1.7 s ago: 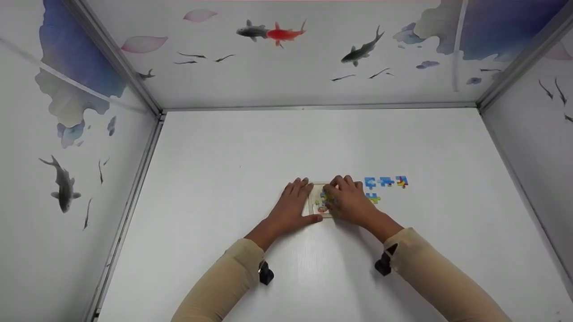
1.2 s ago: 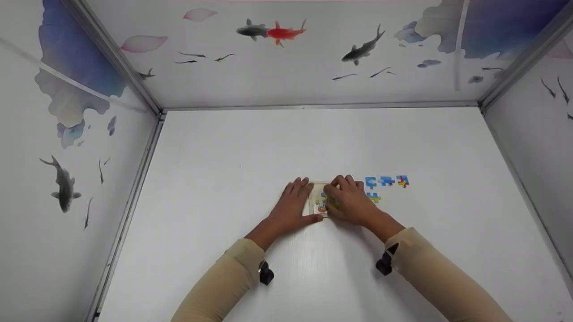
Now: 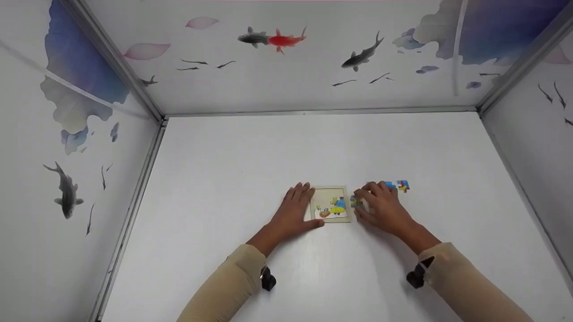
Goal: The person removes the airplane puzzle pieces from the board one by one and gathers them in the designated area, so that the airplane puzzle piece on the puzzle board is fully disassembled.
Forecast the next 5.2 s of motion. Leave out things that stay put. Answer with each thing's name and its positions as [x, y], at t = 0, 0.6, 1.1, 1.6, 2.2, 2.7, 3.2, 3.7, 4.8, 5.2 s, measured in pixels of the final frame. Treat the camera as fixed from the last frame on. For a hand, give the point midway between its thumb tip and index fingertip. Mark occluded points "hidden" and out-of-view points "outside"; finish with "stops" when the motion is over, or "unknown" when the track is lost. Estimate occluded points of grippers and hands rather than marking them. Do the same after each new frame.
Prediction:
yellow-green and blue puzzle piece: [355, 202] [382, 203] [390, 203] stops
right hand: [357, 203] [384, 205] [391, 207] [392, 207] [392, 206] [392, 206] [391, 206] [388, 204] [353, 203] [343, 205]

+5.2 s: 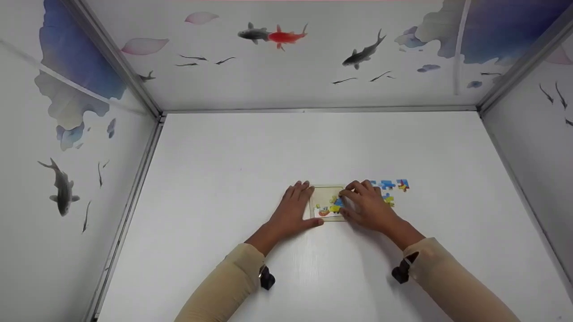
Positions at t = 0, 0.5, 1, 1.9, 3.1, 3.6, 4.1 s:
blue and tan edge puzzle piece: [338, 201] [339, 202] [339, 202] [339, 202] [340, 201] [344, 201] [356, 203]
right hand: [342, 204] [339, 204] [338, 204] [337, 204] [340, 203] [344, 202] [360, 204]

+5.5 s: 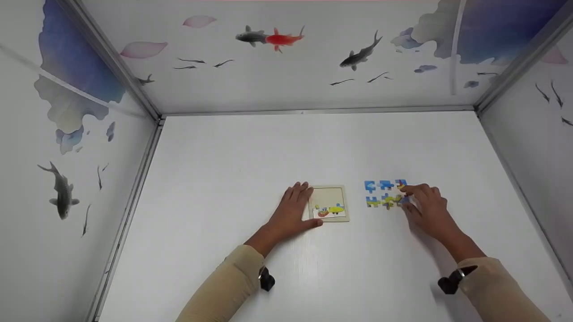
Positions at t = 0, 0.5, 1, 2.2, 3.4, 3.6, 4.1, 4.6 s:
right hand: [405, 198] [408, 200] [408, 201] [405, 200] [369, 195] [362, 195] [346, 198] [334, 205]

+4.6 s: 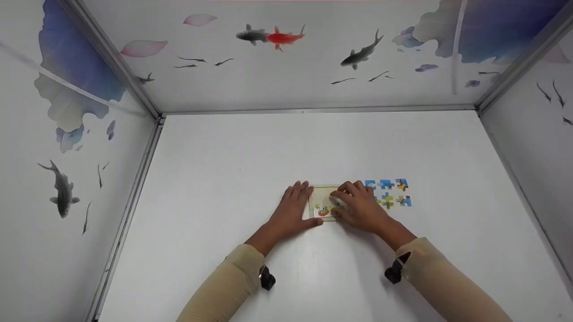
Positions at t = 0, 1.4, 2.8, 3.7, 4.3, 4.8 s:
white and red corner puzzle piece: [319, 211] [319, 211] [318, 211] [319, 210] [344, 209] [365, 212]
right hand: [334, 204] [321, 211] [321, 210] [323, 211] [348, 211] [370, 215]

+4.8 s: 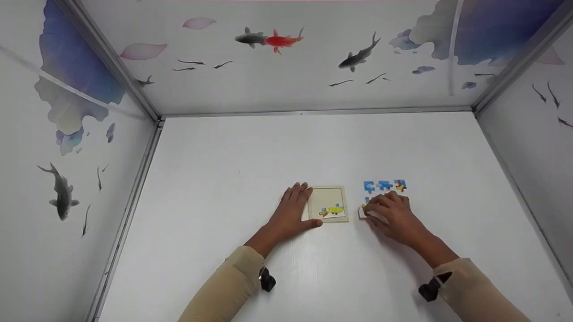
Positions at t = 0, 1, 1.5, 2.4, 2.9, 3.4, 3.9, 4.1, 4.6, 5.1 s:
white and red corner puzzle piece: [364, 213] [372, 219] stops
right hand: [369, 216] [377, 224] [378, 224] [370, 221] [344, 215] [327, 214] stops

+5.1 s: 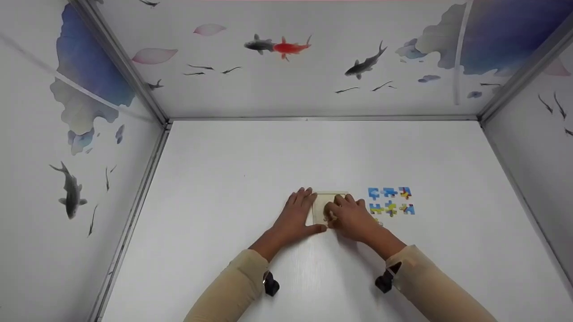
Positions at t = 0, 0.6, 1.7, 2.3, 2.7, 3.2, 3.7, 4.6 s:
white, tan and yellow edge puzzle piece: [330, 217] [331, 217] [330, 217] [331, 218] [337, 216] [364, 217] [389, 224] [392, 227]
right hand: [331, 221] [330, 219] [331, 220] [332, 220] [341, 218] [369, 221] [394, 228] [395, 232]

